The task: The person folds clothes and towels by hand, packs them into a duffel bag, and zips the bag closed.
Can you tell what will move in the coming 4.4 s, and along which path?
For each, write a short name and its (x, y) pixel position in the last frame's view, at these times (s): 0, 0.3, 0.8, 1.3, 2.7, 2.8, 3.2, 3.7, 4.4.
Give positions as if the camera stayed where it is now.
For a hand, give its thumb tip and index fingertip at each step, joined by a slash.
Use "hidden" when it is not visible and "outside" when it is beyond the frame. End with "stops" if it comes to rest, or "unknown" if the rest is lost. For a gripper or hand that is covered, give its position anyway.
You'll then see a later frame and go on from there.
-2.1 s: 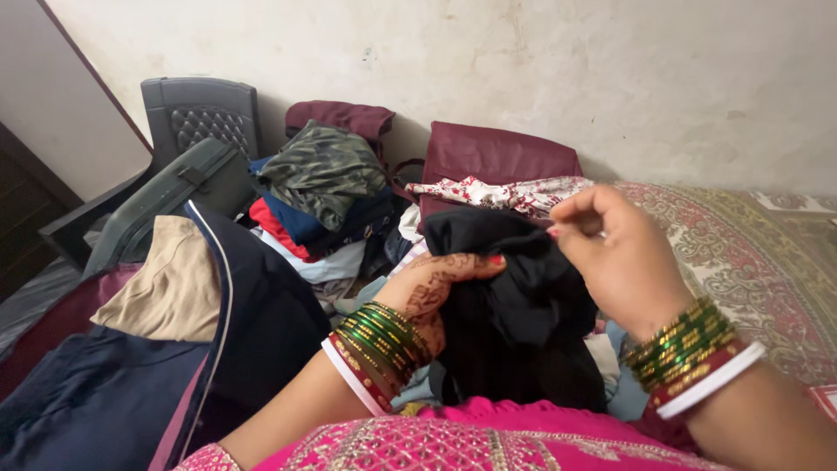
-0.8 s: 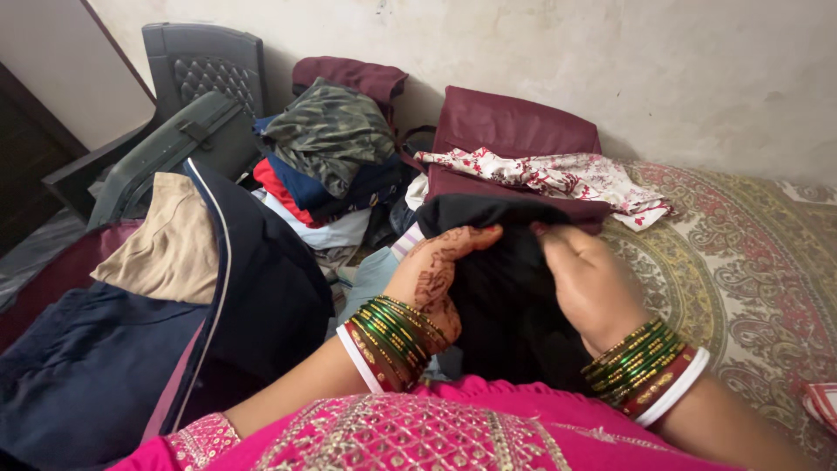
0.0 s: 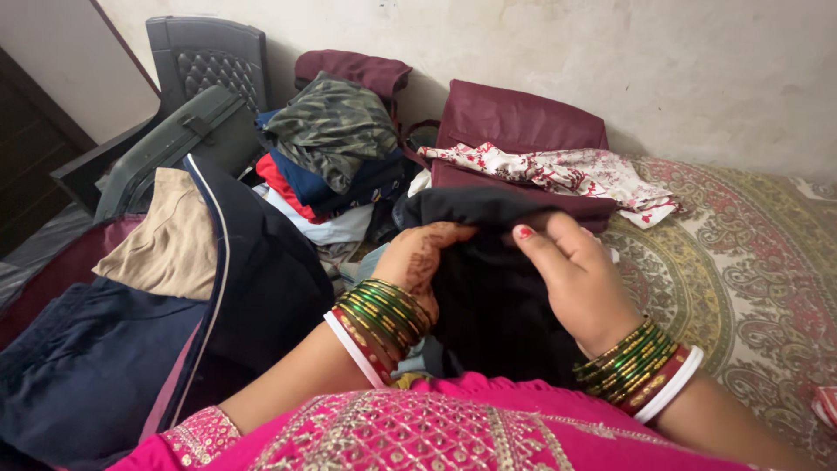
black leggings: (497, 288) (496, 297) (491, 300) (488, 290) (499, 313) (504, 315) (496, 304) (514, 324) (506, 316)
left hand: (461, 233)/(482, 231) (459, 230)/(485, 237) (484, 246)/(509, 246) (459, 227)/(480, 226) (482, 197)/(467, 210) (486, 207)/(483, 212) (459, 247)/(448, 231) (499, 299)/(499, 277) (484, 216)/(474, 198)
right hand: (520, 239)/(510, 230) (514, 275)/(501, 268) (505, 296)/(488, 275) (515, 271)/(513, 276) (526, 287)/(521, 252) (527, 281)/(523, 241) (548, 255)/(515, 204) (533, 258)/(504, 216) (533, 267)/(522, 247)

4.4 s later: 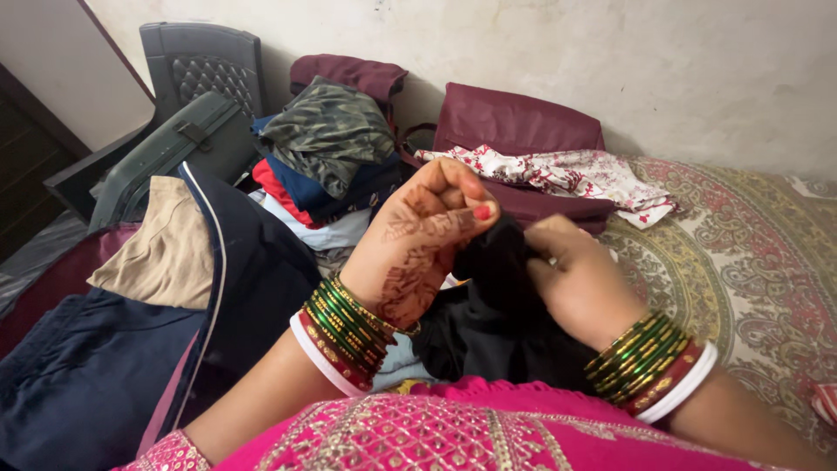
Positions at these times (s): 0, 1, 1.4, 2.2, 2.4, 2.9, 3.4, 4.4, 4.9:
black leggings: (504, 314) (508, 322) (495, 312) (485, 322) (482, 310) (503, 305) (502, 313) (502, 305) (509, 318)
left hand: (480, 214)/(469, 196) (486, 267)/(487, 256) (449, 226)/(439, 228) (451, 189)/(441, 204) (459, 182)/(447, 195) (478, 200)/(470, 193) (491, 176)/(490, 213) (444, 199)/(461, 215) (510, 225)/(488, 215)
right hand: (530, 264)/(518, 245) (526, 262)/(521, 254) (543, 251)/(537, 255) (491, 290)/(489, 259) (494, 271)/(510, 254) (543, 200)/(530, 199) (504, 242)/(520, 234) (525, 234)/(532, 239) (545, 225)/(544, 225)

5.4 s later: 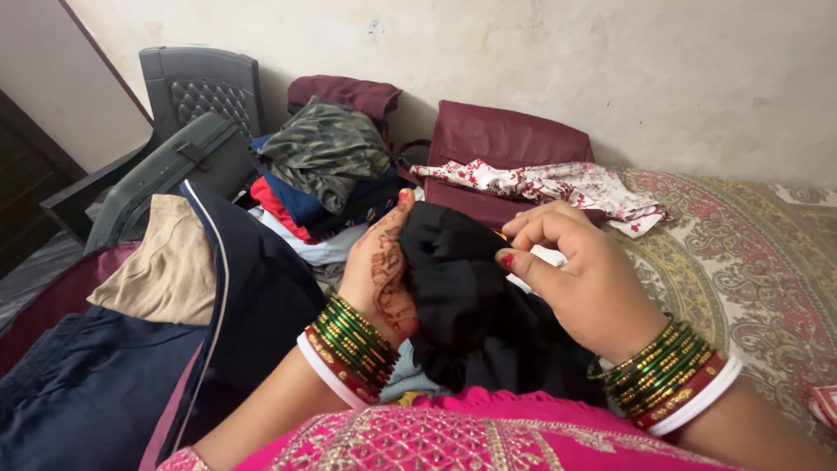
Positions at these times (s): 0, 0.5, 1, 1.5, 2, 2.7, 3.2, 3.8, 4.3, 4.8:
black leggings: (481, 311) (480, 320) (505, 313) (501, 318) (493, 308) (489, 311) (495, 300) (495, 311) (491, 296) (501, 293)
left hand: (410, 195)/(433, 212) (440, 200)/(449, 218) (481, 219)/(477, 236) (470, 235)/(469, 234) (453, 195)/(450, 208) (477, 197)/(456, 199) (472, 184)/(477, 189) (483, 178)/(477, 178) (453, 181)/(455, 187) (505, 168)/(480, 172)
right hand: (506, 259)/(520, 257) (483, 281)/(493, 264) (541, 206)/(542, 194) (524, 223)/(524, 213) (533, 236)/(518, 209) (512, 197)/(510, 190) (546, 173)/(537, 169) (518, 229)/(511, 195) (560, 152)/(553, 147) (564, 164)/(553, 161)

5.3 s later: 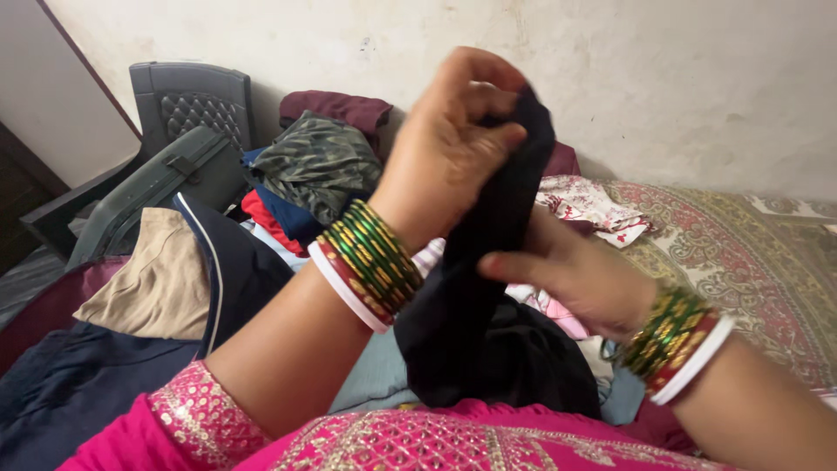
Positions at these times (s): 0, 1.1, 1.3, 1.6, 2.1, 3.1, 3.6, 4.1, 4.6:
black leggings: (477, 307) (464, 331) (486, 347) (496, 371) (518, 282) (509, 217) (457, 199) (476, 209) (462, 218)
left hand: (524, 127)/(517, 76) (396, 165)/(386, 136) (449, 309)/(461, 306) (477, 347)/(485, 366) (509, 315)/(512, 307) (408, 112)/(447, 126) (396, 110)/(445, 110) (404, 122)/(452, 117) (370, 128)/(416, 130)
right hand: (497, 266)/(479, 215) (511, 377)/(513, 359) (525, 338)/(523, 331) (505, 346)/(504, 340) (491, 344)/(488, 345) (753, 53)/(688, 70) (568, 218)/(531, 188) (600, 176)/(537, 150) (589, 183)/(534, 175)

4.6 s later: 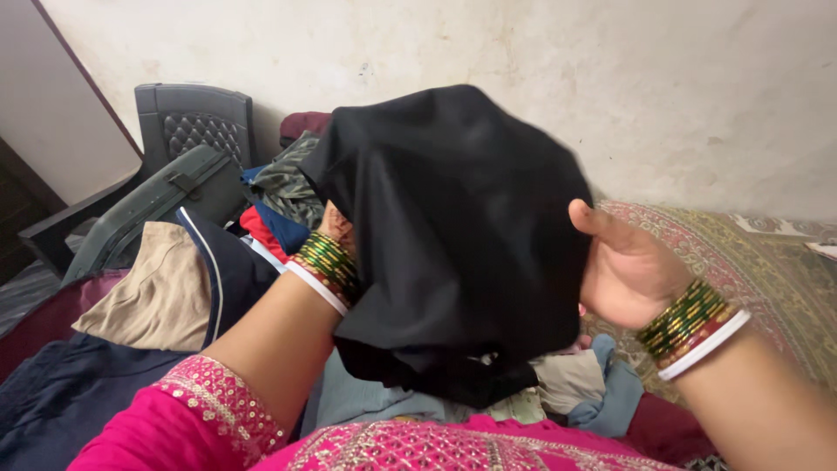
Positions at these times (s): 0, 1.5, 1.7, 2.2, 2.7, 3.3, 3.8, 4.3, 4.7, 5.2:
black leggings: (458, 235) (492, 312) (525, 265) (543, 257) (555, 267) (602, 242) (647, 287) (634, 327) (618, 331) (616, 337)
left hand: (371, 152)/(414, 154) (522, 215)/(510, 200) (482, 233)/(481, 216) (519, 217)/(507, 194) (530, 324)/(528, 335) (419, 305)/(406, 290) (481, 425)/(463, 411) (429, 392)/(419, 365) (431, 394)/(421, 373) (424, 377)/(423, 367)
right hand: (573, 202)/(524, 195) (526, 224)/(520, 221) (557, 172)/(560, 169) (558, 158)/(565, 151) (598, 170)/(608, 166) (703, 150)/(721, 149) (772, 191)/(792, 186) (766, 247)/(786, 243) (739, 245)/(756, 241) (735, 252)/(750, 247)

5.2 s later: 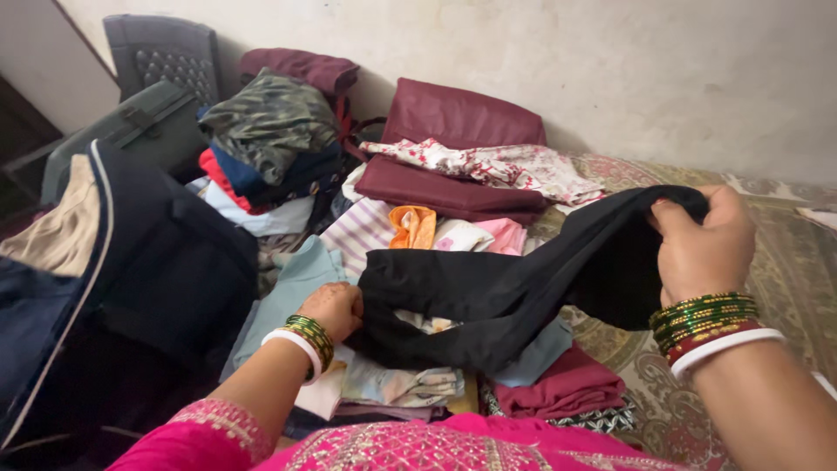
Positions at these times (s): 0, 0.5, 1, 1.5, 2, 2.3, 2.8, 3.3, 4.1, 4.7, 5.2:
black leggings: (536, 288) (548, 289) (535, 287) (480, 296) (483, 308) (483, 309) (482, 311) (477, 308) (481, 308) (482, 308) (491, 271)
left hand: (357, 322)/(358, 313) (367, 294)/(362, 289) (359, 269)/(344, 276) (292, 272)/(284, 269) (321, 296)/(305, 303) (311, 304)/(306, 306) (323, 279)/(317, 277) (303, 279)/(303, 272) (299, 302)/(296, 309) (305, 297)/(286, 307) (258, 194)/(252, 195)
right hand: (659, 200)/(675, 195) (684, 213)/(698, 207) (706, 221)/(717, 216) (657, 281)/(661, 275) (652, 313)/(655, 307) (658, 323)/(661, 319) (654, 331)/(660, 328) (668, 323)/(667, 320) (664, 318)/(664, 317) (661, 324)/(665, 322) (699, 287)/(708, 278)

